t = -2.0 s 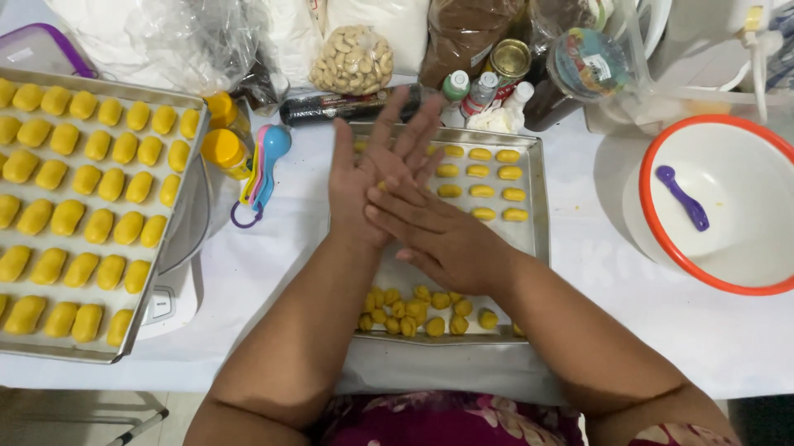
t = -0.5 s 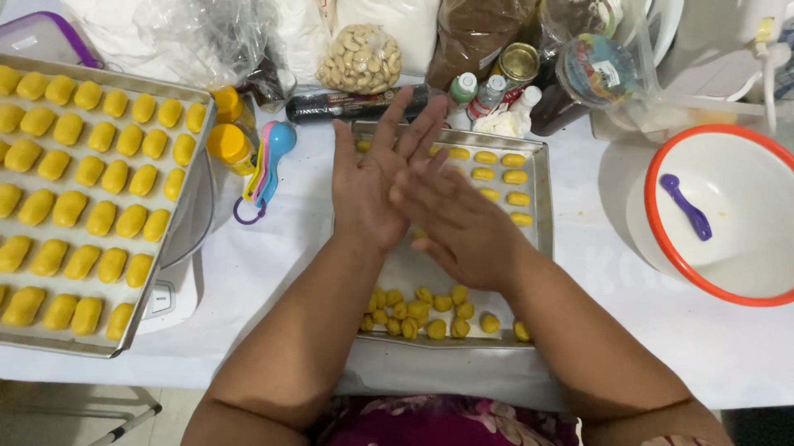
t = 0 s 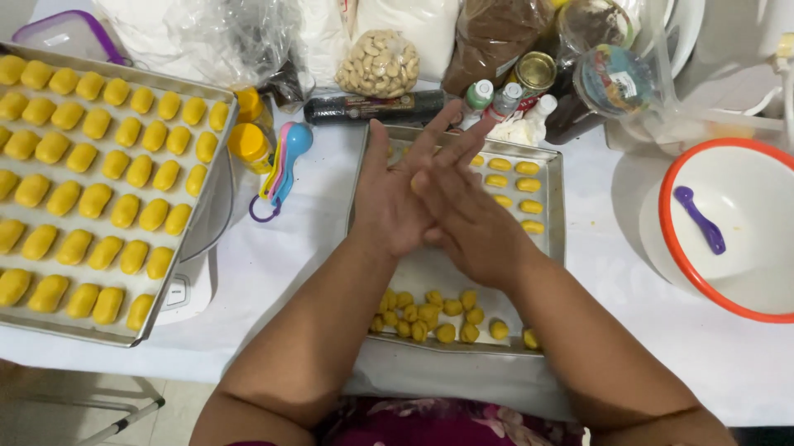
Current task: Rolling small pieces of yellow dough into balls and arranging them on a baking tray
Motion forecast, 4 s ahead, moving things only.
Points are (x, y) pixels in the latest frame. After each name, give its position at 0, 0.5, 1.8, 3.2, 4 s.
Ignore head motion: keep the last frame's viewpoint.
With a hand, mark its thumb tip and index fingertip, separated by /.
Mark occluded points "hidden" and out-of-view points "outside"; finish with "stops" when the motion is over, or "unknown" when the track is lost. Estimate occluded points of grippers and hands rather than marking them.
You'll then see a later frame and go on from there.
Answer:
yellow dough piece: hidden hidden (508, 236) hidden (516, 256)
left hand: (377, 118)/(458, 104) (370, 114)/(450, 96) (371, 120)/(430, 94) (434, 143)/(517, 129) (402, 178)/(477, 150)
right hand: (422, 240)/(410, 192) (420, 245)/(404, 202) (508, 241)/(507, 230) (470, 268)/(465, 221) (447, 317)/(435, 257)

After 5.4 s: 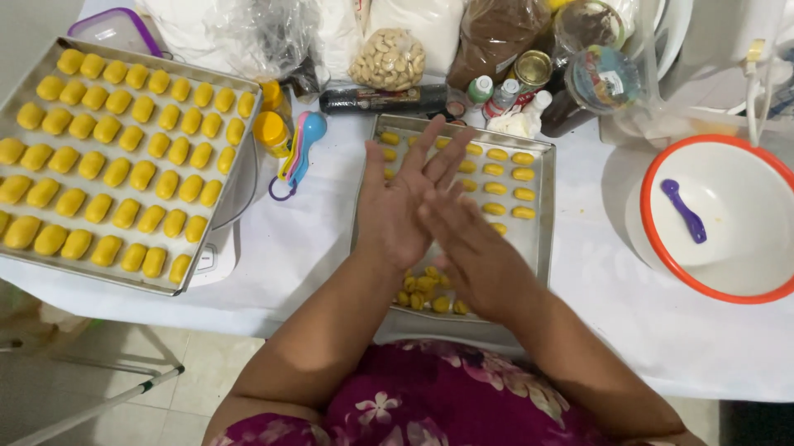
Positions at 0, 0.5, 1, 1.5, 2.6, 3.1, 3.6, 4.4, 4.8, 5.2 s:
yellow dough piece: hidden (440, 209) (435, 208) (435, 224) (524, 237) stops
yellow dough piece: hidden hidden hidden hidden hidden (432, 243) hidden hidden (416, 220) (413, 227)
left hand: (369, 145)/(446, 121) (384, 148)/(464, 133) (388, 153)/(460, 136) (390, 155)/(460, 136) (331, 148)/(380, 118) (410, 170)/(464, 155) (378, 158)/(440, 131) (387, 158)/(463, 141) (379, 155)/(457, 136) (367, 156)/(440, 128)
right hand: (428, 261)/(418, 213) (434, 262)/(429, 213) (433, 260)/(431, 213) (477, 237)/(471, 183) (483, 278)/(475, 270) (432, 259)/(422, 231) (414, 291)/(400, 247) (431, 272)/(423, 221) (421, 282)/(414, 236) (448, 229)/(438, 179)

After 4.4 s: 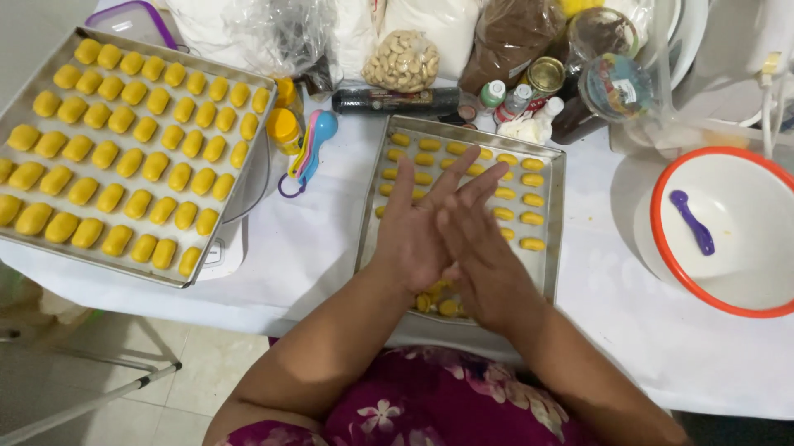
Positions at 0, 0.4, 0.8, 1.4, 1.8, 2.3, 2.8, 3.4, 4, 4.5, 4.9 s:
yellow dough piece: hidden (430, 222) (426, 228) (383, 215) (383, 224) (383, 235) stops
yellow dough piece: hidden hidden hidden hidden hidden (397, 261) hidden hidden hidden (461, 232) hidden
left hand: (400, 159)/(475, 146) (393, 157)/(470, 140) (381, 157)/(453, 131) (240, 149)/(284, 88) (270, 149)/(318, 96) (289, 147)/(338, 104) (416, 164)/(481, 144) (422, 159)/(494, 143) (445, 203)/(485, 154) (432, 160)/(496, 143) (404, 145)/(482, 130)
right hand: (440, 275)/(434, 224) (429, 284)/(424, 238) (460, 232)/(451, 183) (395, 221)/(389, 205) (386, 238)/(384, 239) (406, 262)/(395, 249) (424, 253)/(398, 192) (440, 218)/(437, 123) (440, 233)/(423, 140) (462, 195)/(452, 117) (447, 289)/(428, 219)

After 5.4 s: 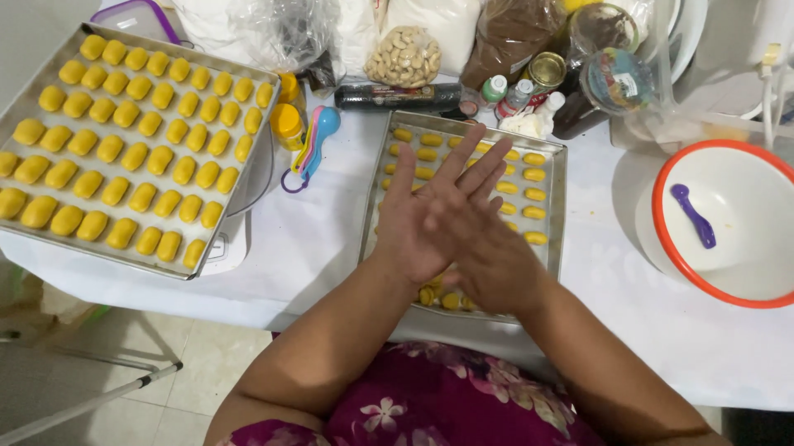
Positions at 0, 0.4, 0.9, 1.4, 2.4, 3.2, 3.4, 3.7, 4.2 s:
yellow dough piece: hidden hidden (420, 212) (416, 231) stops
left hand: (404, 144)/(482, 129) (404, 148)/(477, 131) (351, 145)/(391, 104) (263, 138)/(310, 86) (293, 144)/(341, 99) (452, 178)/(516, 178) (451, 184)/(524, 184) (474, 193)/(513, 168) (450, 192)/(499, 156)
right hand: (445, 282)/(432, 223) (455, 265)/(443, 207) (426, 215)/(419, 188) (424, 232)/(416, 227) (469, 294)/(454, 279) (478, 267)/(455, 187) (478, 232)/(462, 160) (464, 244)/(459, 161) (434, 295)/(418, 201)

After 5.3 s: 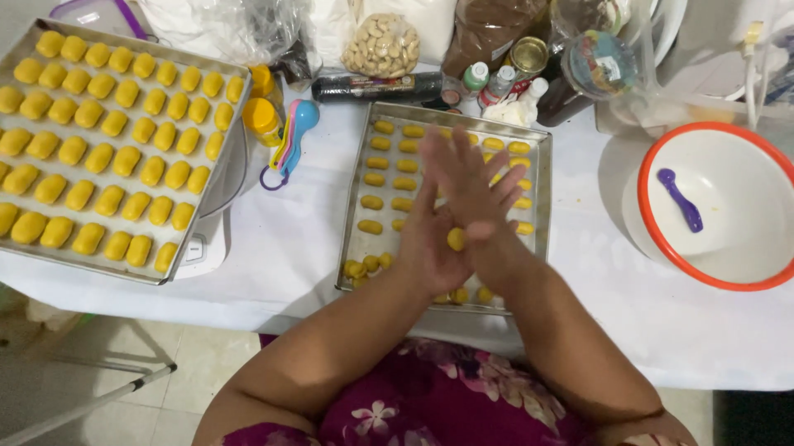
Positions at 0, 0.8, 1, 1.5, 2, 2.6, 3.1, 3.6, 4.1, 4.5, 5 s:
yellow dough piece: (457, 239) (432, 235) (427, 234) (435, 229) (450, 197) (435, 234) stops
yellow dough piece: hidden hidden hidden hidden (448, 278) (448, 278) (465, 271) (449, 242) hidden hidden hidden
left hand: (430, 169)/(496, 160) (401, 152)/(475, 140) (402, 153)/(474, 140) (396, 157)/(467, 141) (311, 146)/(365, 103) (277, 144)/(327, 102) (346, 147)/(397, 118) (435, 168)/(493, 159) (467, 185)/(512, 156) (435, 160)/(506, 148) (432, 174)/(497, 150)
right hand: (518, 209)/(473, 116) (445, 294)/(429, 237) (445, 295)/(431, 240) (486, 250)/(466, 198) (450, 211)/(449, 187) (449, 235)/(439, 223) (470, 268)/(461, 259) (477, 237)/(465, 203) (428, 297)/(395, 214) (457, 248)/(444, 157) (437, 258)/(418, 174)

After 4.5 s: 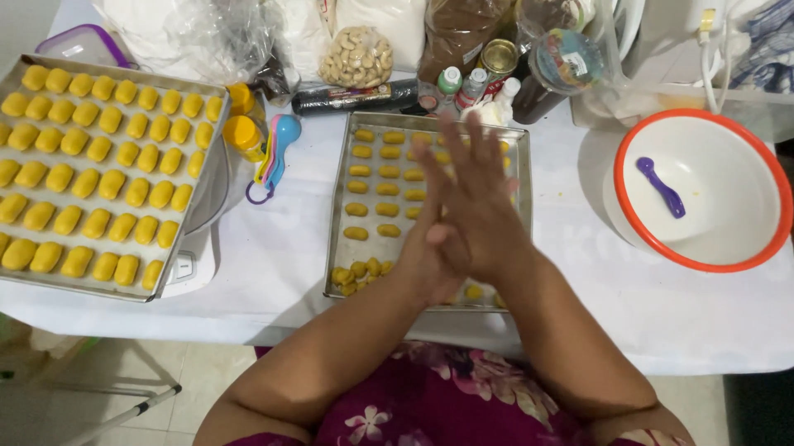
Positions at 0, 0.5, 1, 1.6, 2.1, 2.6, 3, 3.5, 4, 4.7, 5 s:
yellow dough piece: hidden hidden hidden (426, 221) (425, 234) (458, 228) (446, 237) hidden hidden hidden hidden
yellow dough piece: (456, 275) (456, 275) (456, 275) (456, 275) (456, 275) (456, 275) (456, 275) (447, 236) hidden hidden hidden
left hand: (405, 162)/(477, 146) (403, 176)/(466, 148) (385, 156)/(460, 142) (386, 160)/(458, 144) (380, 163)/(452, 141) (284, 143)/(340, 97) (285, 149)/(343, 105) (388, 167)/(436, 146) (408, 171)/(473, 151) (403, 167)/(475, 148) (413, 170)/(455, 129)
right hand: (426, 246)/(409, 158) (408, 257)/(387, 177) (438, 284)/(419, 229) (446, 279)/(436, 228) (457, 244)/(453, 204) (462, 228)/(457, 214) (460, 242)/(448, 231) (447, 251)/(450, 228) (427, 240)/(414, 168) (431, 242)/(424, 151) (429, 241)/(421, 144)

